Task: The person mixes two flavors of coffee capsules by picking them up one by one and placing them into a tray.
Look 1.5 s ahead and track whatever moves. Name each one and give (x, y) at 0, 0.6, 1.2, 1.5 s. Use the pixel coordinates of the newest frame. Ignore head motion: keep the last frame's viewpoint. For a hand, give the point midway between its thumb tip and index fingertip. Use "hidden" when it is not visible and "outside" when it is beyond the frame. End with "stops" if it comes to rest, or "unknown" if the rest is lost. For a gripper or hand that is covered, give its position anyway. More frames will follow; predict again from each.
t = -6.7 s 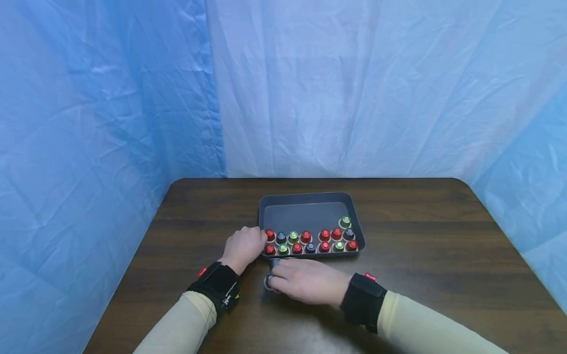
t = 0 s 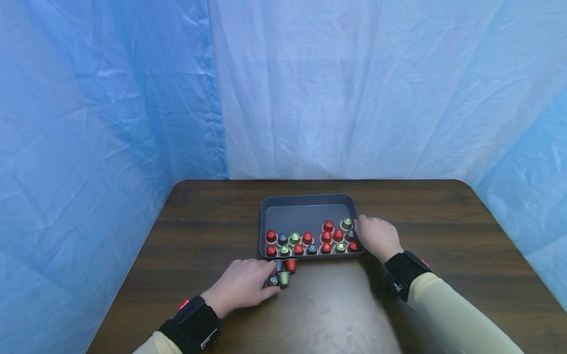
dark blue coffee capsule: hidden (274, 283) (276, 275) (277, 264)

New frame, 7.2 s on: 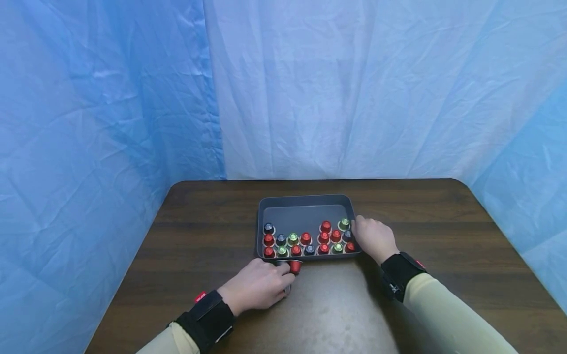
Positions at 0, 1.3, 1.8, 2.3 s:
green coffee capsule: hidden (289, 286) (291, 278) (294, 270)
left hand: (289, 289) (287, 288) (291, 286) (291, 275)

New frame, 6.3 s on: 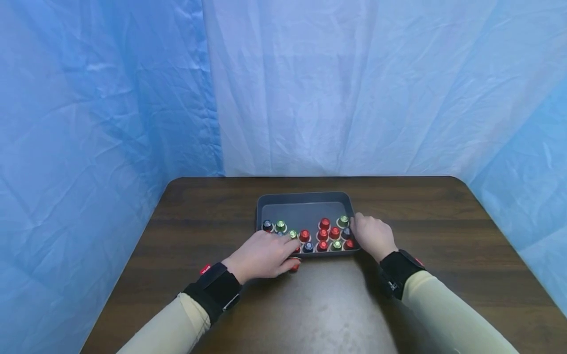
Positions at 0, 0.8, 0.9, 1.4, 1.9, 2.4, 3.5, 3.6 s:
left hand: (293, 258) (296, 272) (295, 271) (293, 273) (291, 274) (295, 269) (288, 243) (287, 242)

